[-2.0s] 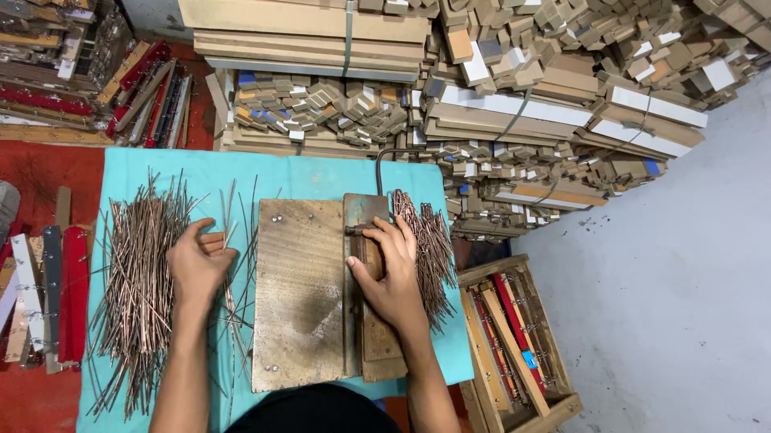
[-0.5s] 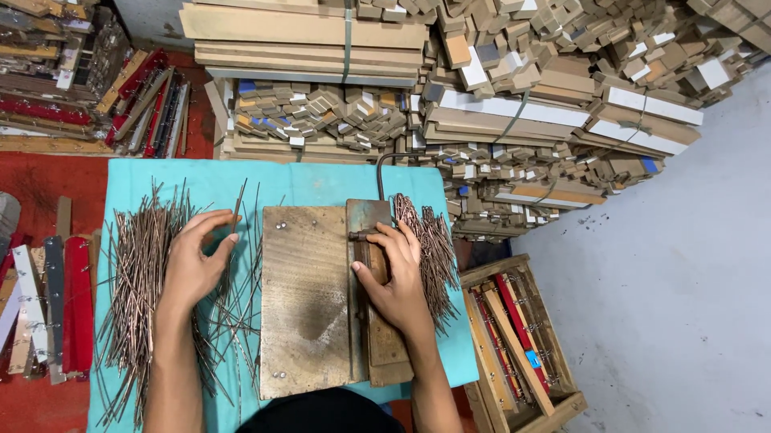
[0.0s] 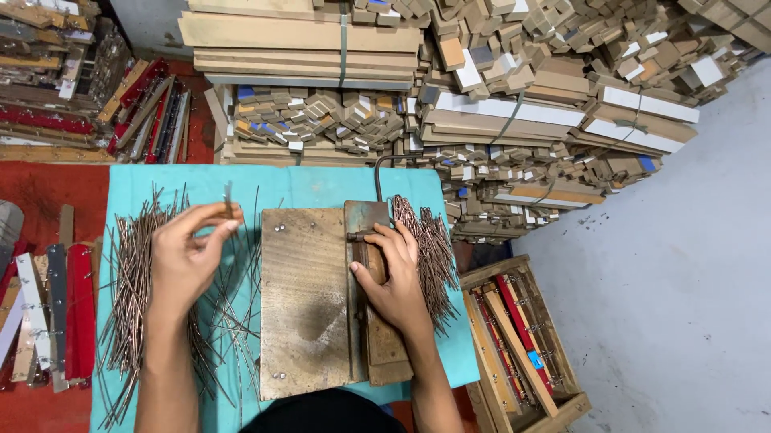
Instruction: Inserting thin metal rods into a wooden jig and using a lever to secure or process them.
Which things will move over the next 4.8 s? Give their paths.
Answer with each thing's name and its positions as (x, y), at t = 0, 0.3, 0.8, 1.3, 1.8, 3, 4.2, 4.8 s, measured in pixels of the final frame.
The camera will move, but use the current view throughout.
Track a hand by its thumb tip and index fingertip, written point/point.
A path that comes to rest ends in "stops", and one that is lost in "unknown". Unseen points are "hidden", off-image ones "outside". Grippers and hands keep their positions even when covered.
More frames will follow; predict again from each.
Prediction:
small bunch of copper rods: (230, 214) (251, 208) (278, 197) (280, 187) (345, 160) (382, 212) (380, 223) (383, 225)
bent metal lever handle: (377, 176) (377, 176) (377, 176) (377, 176) (377, 176) (377, 176) (378, 174) (383, 149)
left hand: (228, 227)/(233, 208) (254, 208)/(251, 201) (282, 206)/(284, 185) (278, 201)/(282, 178) (346, 172)/(328, 126) (377, 221)/(375, 182) (381, 219)/(379, 191) (379, 221)/(376, 192)
right hand: (351, 268)/(363, 241) (351, 267)/(363, 240) (352, 265)/(362, 240) (352, 266)/(368, 233) (386, 245)/(425, 215) (413, 247)/(426, 218) (377, 177)/(387, 195) (372, 185)/(386, 195)

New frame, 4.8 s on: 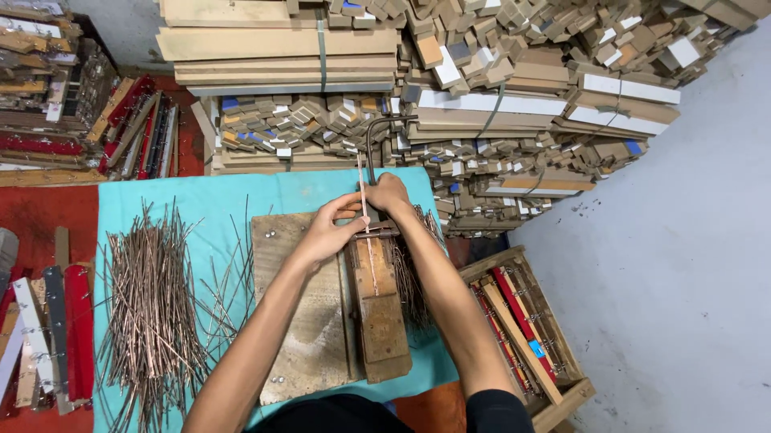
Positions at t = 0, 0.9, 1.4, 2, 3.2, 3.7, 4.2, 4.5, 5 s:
small bunch of copper rods: (366, 224) (365, 272) stops
bent metal lever handle: (369, 150) (366, 150) (367, 143) (400, 148) (459, 263) (384, 138) (358, 180) stops
left hand: (368, 221)/(363, 193) (355, 194)/(353, 206) (352, 195)/(350, 206) (351, 189)/(354, 196) stops
right hand: (361, 186)/(376, 196) (363, 185)/(369, 198) (364, 180)/(367, 192) (378, 151)/(387, 152) (419, 215)/(431, 206) (387, 194)/(370, 199) (383, 190)/(384, 203) (379, 210)/(383, 216) (368, 227)/(353, 215)

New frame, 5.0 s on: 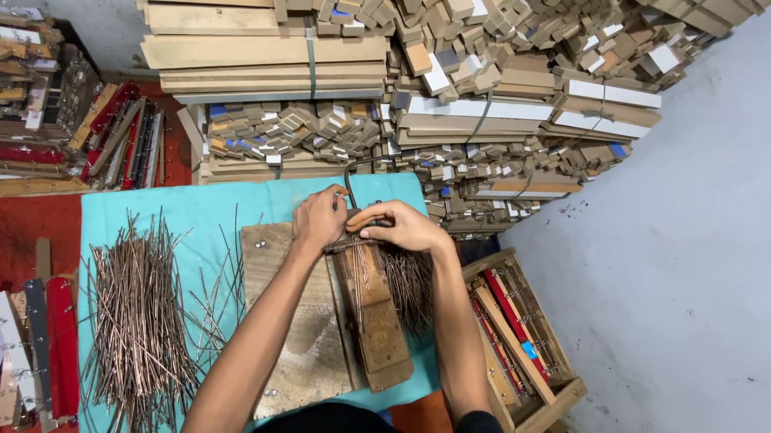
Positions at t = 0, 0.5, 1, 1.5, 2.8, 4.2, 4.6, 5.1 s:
small bunch of copper rods: (358, 277) (360, 270) (366, 194) (438, 255) hidden hidden hidden hidden
small bunch of copper rods: hidden hidden hidden hidden hidden (217, 288) (209, 268) (168, 231)
left hand: (338, 199)/(345, 198) (341, 198)/(346, 196) (342, 198)/(347, 198) (343, 200)/(349, 199) (240, 283)/(208, 259) (220, 307)/(215, 267) (215, 279)/(210, 249) (189, 230)/(178, 213)
right hand: (360, 233)/(345, 221) (358, 240)/(345, 225) (394, 174)/(392, 162) (437, 226)/(437, 213) (333, 312)/(348, 271) stops

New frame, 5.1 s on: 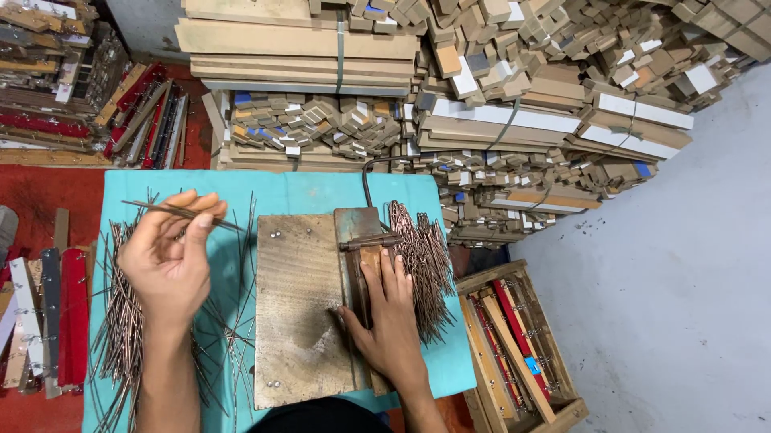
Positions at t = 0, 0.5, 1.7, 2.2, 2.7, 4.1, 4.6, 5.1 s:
small bunch of copper rods: (187, 214) (260, 216) (291, 215) (290, 214) (285, 199) (344, 182) (362, 207) (368, 217)
left hand: (207, 215)/(198, 197) (265, 213)/(255, 194) (298, 229)/(299, 208) (297, 229)/(300, 207) (296, 219)/(291, 195) (355, 194)/(338, 167) (371, 212)/(364, 186) (374, 210)/(371, 197)
right hand: (341, 307)/(362, 265) (342, 306)/(362, 264) (340, 306)/(362, 264) (340, 306)/(363, 264) (340, 307)/(363, 265) (339, 306)/(363, 261) (354, 296)/(378, 254) (382, 286)/(393, 255)

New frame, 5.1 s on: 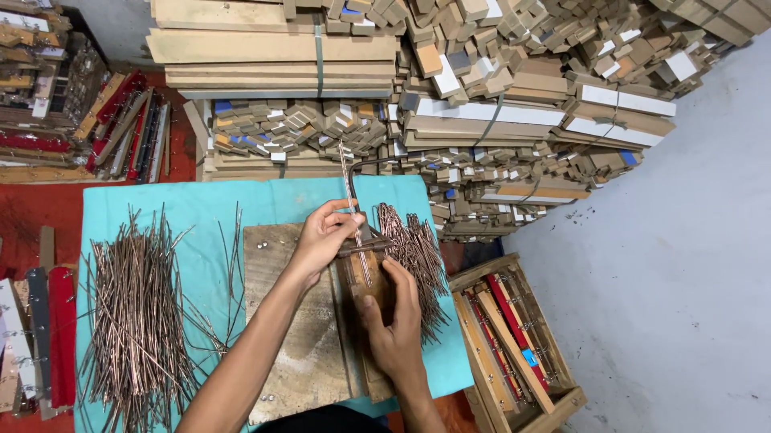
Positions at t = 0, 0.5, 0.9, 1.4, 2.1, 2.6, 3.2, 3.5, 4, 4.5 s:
small bunch of copper rods: (357, 224) (361, 236) (362, 238) (360, 241) (358, 240) (359, 241) (366, 298) stops
bent metal lever handle: (352, 185) (352, 185) (352, 185) (352, 185) (352, 186) (357, 163) (358, 153) (361, 138) (452, 220) (444, 338)
left hand: (361, 217)/(358, 203) (367, 237)/(365, 226) (365, 238)/(364, 229) (359, 242)/(356, 228) (362, 243)/(362, 228) (365, 244)/(363, 228) (342, 205)/(340, 185) (340, 205)/(342, 191) (335, 207)/(343, 194) (333, 205)/(340, 193)
right hand: (372, 295)/(382, 263) (400, 307)/(393, 269) (413, 313)/(402, 279) (417, 267)/(414, 255) (351, 199)/(365, 213) (359, 191)/(362, 202) (355, 185)/(358, 199) (356, 168)/(356, 189) (399, 192)/(398, 191) (413, 312)/(422, 295)

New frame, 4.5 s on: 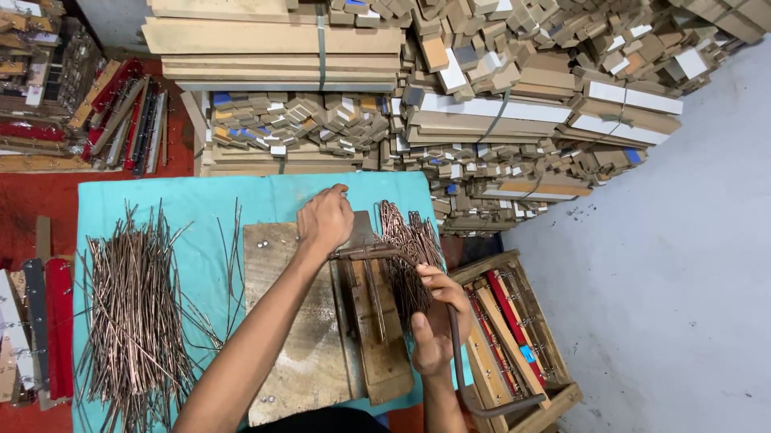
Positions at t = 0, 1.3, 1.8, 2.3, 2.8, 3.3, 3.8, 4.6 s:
bent metal lever handle: (457, 343) (453, 356) (448, 363) (449, 363) (447, 363) (468, 309) (408, 168) (362, 180)
right hand: (424, 315)/(433, 298) (423, 333)/(433, 317) (426, 351)/(429, 330) (427, 351)/(430, 327) (429, 356)/(428, 335) (435, 250)/(434, 240) (406, 196)/(371, 202) (373, 190)/(384, 223)

